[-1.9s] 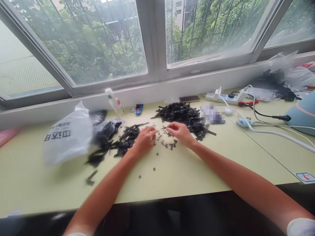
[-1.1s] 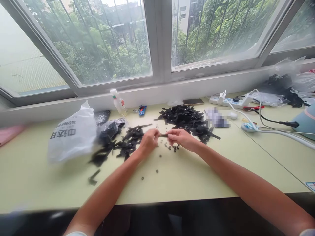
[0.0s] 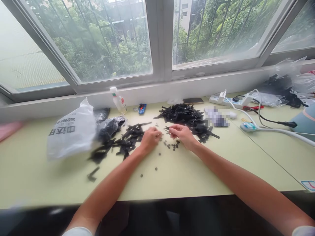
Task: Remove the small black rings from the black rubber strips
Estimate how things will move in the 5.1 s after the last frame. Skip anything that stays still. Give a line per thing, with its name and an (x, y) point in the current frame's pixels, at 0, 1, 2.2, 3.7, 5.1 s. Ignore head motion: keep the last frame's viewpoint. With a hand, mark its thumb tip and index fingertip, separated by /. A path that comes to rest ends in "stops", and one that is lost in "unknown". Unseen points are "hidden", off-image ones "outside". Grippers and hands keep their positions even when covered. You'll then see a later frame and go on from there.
black rubber strip: (167, 129) (164, 132) (167, 130) (163, 136) (164, 134)
right hand: (169, 129)/(169, 130) (167, 133)/(166, 136) (169, 131)/(171, 134) (165, 138)/(163, 140) (165, 135)/(162, 132)

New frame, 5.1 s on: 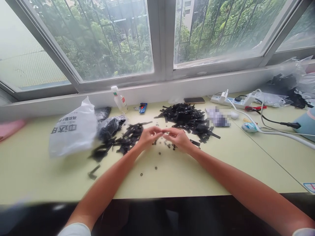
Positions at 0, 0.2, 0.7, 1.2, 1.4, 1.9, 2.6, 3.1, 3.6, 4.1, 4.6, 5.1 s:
black rubber strip: (164, 133) (165, 132) (171, 125) (169, 128) (170, 127) (176, 125) (167, 132) (165, 131) (165, 131) (165, 132) (168, 130) (166, 132)
left hand: (162, 133)/(161, 133) (162, 134)/(163, 133) (165, 137)/(169, 130) (166, 136)/(168, 134) (166, 136)/(168, 136) (165, 138)/(165, 139) (165, 134)/(168, 133) (164, 133)/(163, 131) (167, 135)/(166, 130) (164, 133)/(163, 132) (156, 142)/(160, 140) (159, 138)/(159, 140)
right hand: (165, 135)/(162, 132) (168, 131)/(166, 131) (174, 124)/(174, 123) (172, 126)/(171, 128) (173, 126)/(172, 127) (175, 126)/(178, 127) (168, 135)/(165, 135) (168, 132)/(164, 129) (168, 132)/(166, 133) (167, 133)/(165, 132) (169, 131)/(169, 132) (168, 134)/(166, 135)

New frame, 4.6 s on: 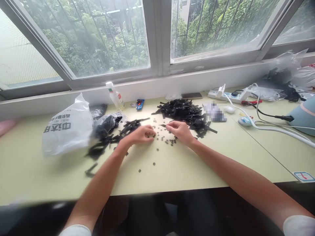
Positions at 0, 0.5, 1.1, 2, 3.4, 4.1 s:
black rubber strip: (165, 126) (163, 128) (159, 130) (159, 131) (171, 122) hidden
black rubber strip: hidden hidden hidden hidden (145, 130) (158, 131)
left hand: (153, 138)/(158, 136) (156, 134)/(157, 136) (160, 133)/(160, 135) (160, 134)/(161, 135) (141, 129)/(144, 129) (156, 130)/(156, 128)
right hand: (167, 127)/(166, 128) (165, 130)/(164, 131) (162, 132)/(159, 133) (162, 132)/(161, 135) (171, 124)/(170, 122) (158, 134)/(156, 134)

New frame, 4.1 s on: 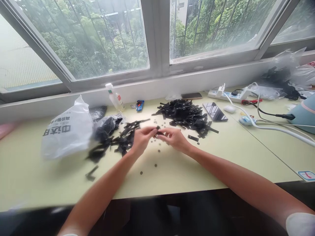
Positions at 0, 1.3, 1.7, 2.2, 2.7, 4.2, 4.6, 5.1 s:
black rubber strip: (159, 132) (165, 124) (161, 127) (158, 132) (159, 131) (162, 134) (160, 135) (160, 137)
left hand: (157, 131)/(157, 129) (156, 132)/(160, 128) (157, 132)/(159, 133) (160, 133)/(161, 131) (160, 132)/(161, 131) (162, 138)/(164, 136) (161, 137)/(163, 134) (161, 138)/(158, 141)
right hand: (159, 136)/(157, 135) (167, 125)/(165, 126) (164, 129)/(162, 129) (162, 133)/(161, 132) (164, 132)/(162, 133) (163, 134)/(162, 136) (162, 136)/(160, 137) (162, 138)/(161, 140)

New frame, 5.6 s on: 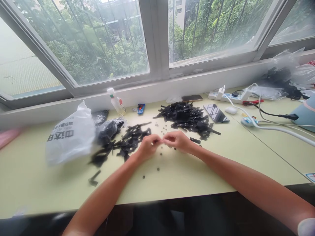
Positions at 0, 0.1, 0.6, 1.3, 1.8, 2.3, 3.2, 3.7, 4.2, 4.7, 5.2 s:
black rubber strip: (162, 140) (162, 140) (170, 126) hidden hidden hidden hidden hidden hidden hidden hidden
black rubber strip: hidden hidden hidden (150, 129) (163, 133) (163, 136) (161, 133) (163, 131) (164, 130) (160, 134) (161, 136)
left hand: (163, 141)/(160, 145) (163, 141)/(161, 145) (151, 135)/(151, 129) (151, 131)/(152, 130) (161, 135)/(161, 131) (160, 137)/(161, 129) (161, 134)/(163, 138) (159, 137)/(163, 134) (165, 145)/(169, 145) (161, 136)/(162, 136) (162, 137)/(162, 136)
right hand: (164, 141)/(163, 144) (164, 141)/(164, 144) (174, 124)/(172, 123) (167, 133)/(164, 133) (163, 138)/(161, 140) (165, 135)/(167, 140) (165, 136)/(161, 133) (166, 134)/(165, 136) (166, 132)/(166, 134) (164, 137)/(162, 137) (163, 138)/(164, 140)

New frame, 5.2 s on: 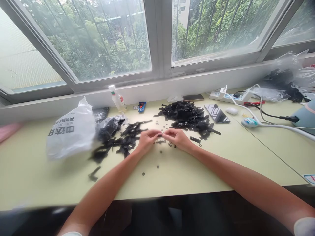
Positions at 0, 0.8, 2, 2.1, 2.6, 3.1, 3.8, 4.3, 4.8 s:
left hand: (162, 135)/(162, 134) (164, 136)/(164, 134) (162, 134)/(163, 134) (162, 134)/(163, 134) (164, 135)/(163, 137) (162, 134)/(163, 138) (162, 134)/(162, 139) (163, 135)/(164, 135) (162, 141)/(164, 142)

